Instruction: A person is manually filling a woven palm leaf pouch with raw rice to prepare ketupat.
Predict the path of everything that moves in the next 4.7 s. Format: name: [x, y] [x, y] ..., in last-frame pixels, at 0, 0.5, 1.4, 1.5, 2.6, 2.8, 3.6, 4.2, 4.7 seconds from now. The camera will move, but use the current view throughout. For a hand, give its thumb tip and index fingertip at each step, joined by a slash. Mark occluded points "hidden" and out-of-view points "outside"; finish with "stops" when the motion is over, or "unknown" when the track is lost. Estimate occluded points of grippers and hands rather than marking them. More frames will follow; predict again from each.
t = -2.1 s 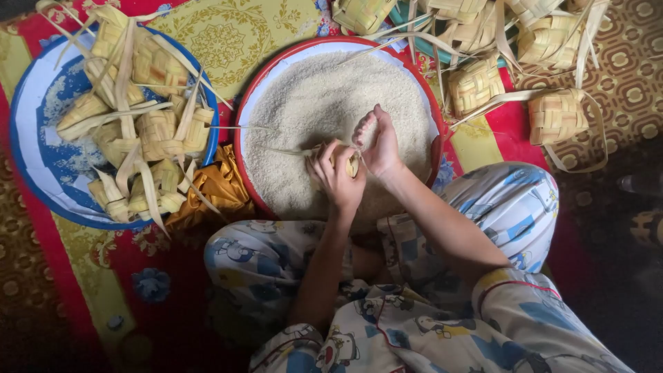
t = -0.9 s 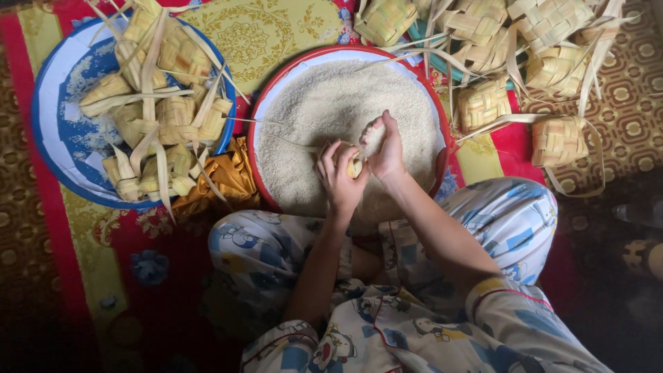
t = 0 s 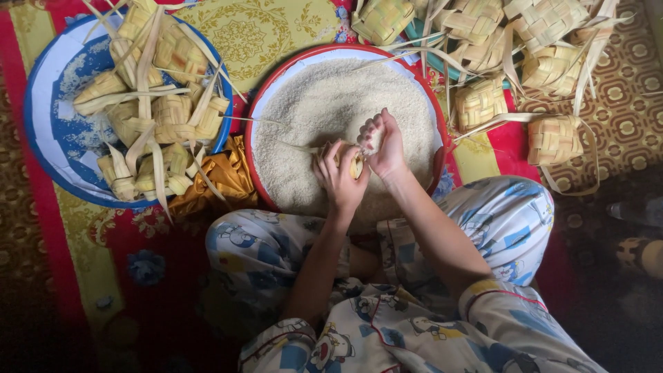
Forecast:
right hand: [383, 110]/[379, 131] [371, 119]/[355, 129] [388, 123]/[382, 125] [387, 119]/[376, 127] [396, 122]/[383, 132] [389, 111]/[381, 124] [403, 123]/[394, 131] [369, 147]/[384, 160] [373, 126]/[360, 131]

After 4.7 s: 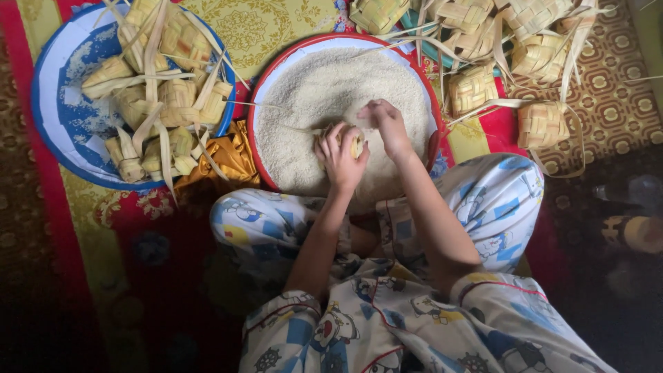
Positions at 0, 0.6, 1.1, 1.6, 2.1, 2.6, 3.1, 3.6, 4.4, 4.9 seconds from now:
woven palm leaf pouch: [347, 144] [344, 145] [342, 142] [338, 141] [340, 143] [340, 141] [330, 129] [309, 123] [325, 142] [331, 139]
left hand: [365, 144]/[358, 130] [365, 145]/[358, 129] [364, 142]/[358, 126] [362, 141]/[355, 124] [364, 144]/[358, 126] [358, 141]/[351, 125] [338, 125]/[327, 108] [319, 111]/[304, 93] [331, 136]/[320, 117] [341, 134]/[329, 117]
right hand: [368, 104]/[356, 109] [346, 209]/[338, 208] [337, 201]/[330, 193] [334, 205]/[327, 203] [332, 197]/[325, 197] [328, 190]/[326, 194] [331, 195]/[331, 195] [330, 188]/[316, 189] [386, 140]/[394, 125] [397, 114]/[387, 105]

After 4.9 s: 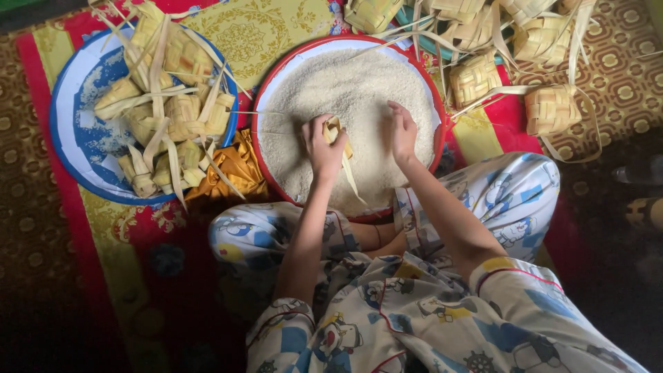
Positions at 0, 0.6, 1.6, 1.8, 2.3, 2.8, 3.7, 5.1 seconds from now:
left hand: [344, 132]/[331, 116] [345, 139]/[342, 123] [354, 146]/[347, 123] [354, 147]/[351, 127] stops
right hand: [398, 108]/[388, 100] [358, 124]/[362, 110] [383, 86]/[373, 99] [374, 84]/[359, 103] [394, 116]/[382, 118] [374, 85]/[357, 105] [377, 89]/[366, 108] [354, 114]/[353, 109]

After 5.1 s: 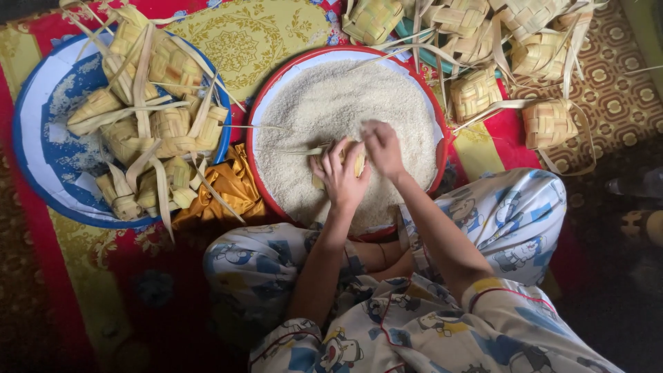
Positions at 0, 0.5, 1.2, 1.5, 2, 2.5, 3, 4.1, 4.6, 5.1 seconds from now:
right hand: [361, 128]/[360, 122] [394, 108]/[382, 122] [381, 117]/[373, 120] [387, 105]/[388, 121] [369, 128]/[370, 119] [386, 114]/[385, 124] [368, 104]/[361, 117] [370, 131]/[370, 128] [387, 125]/[384, 129] [375, 117]/[370, 120]

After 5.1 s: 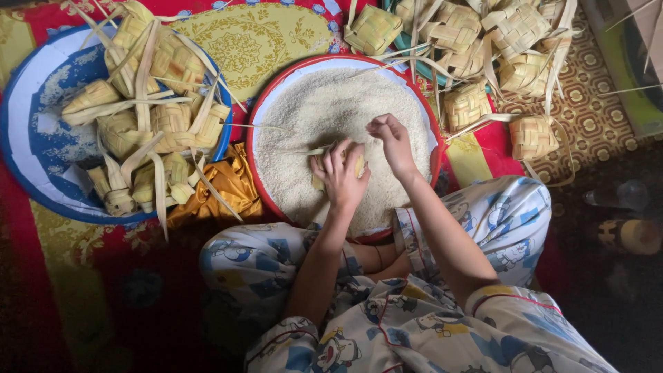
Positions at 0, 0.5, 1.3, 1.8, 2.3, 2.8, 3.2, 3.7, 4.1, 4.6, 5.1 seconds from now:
right hand: [374, 123]/[369, 125] [386, 128]/[382, 135] [375, 143]/[371, 146] [380, 114]/[363, 129] [373, 121]/[362, 130] [387, 106]/[377, 111] [396, 114]/[383, 115] [390, 124]/[378, 119] [398, 119]/[385, 116] [372, 136]/[368, 135] [392, 114]/[380, 118]

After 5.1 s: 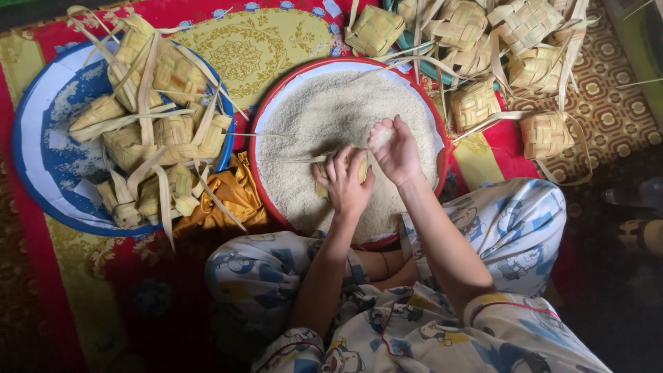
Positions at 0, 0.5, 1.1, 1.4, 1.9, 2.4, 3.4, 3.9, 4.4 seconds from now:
right hand: [395, 118]/[382, 122] [371, 142]/[365, 138] [397, 118]/[380, 118] [387, 120]/[370, 125] [403, 137]/[391, 133] [396, 119]/[380, 123] [391, 126]/[375, 134] [379, 151]/[377, 156] [369, 133]/[364, 135]

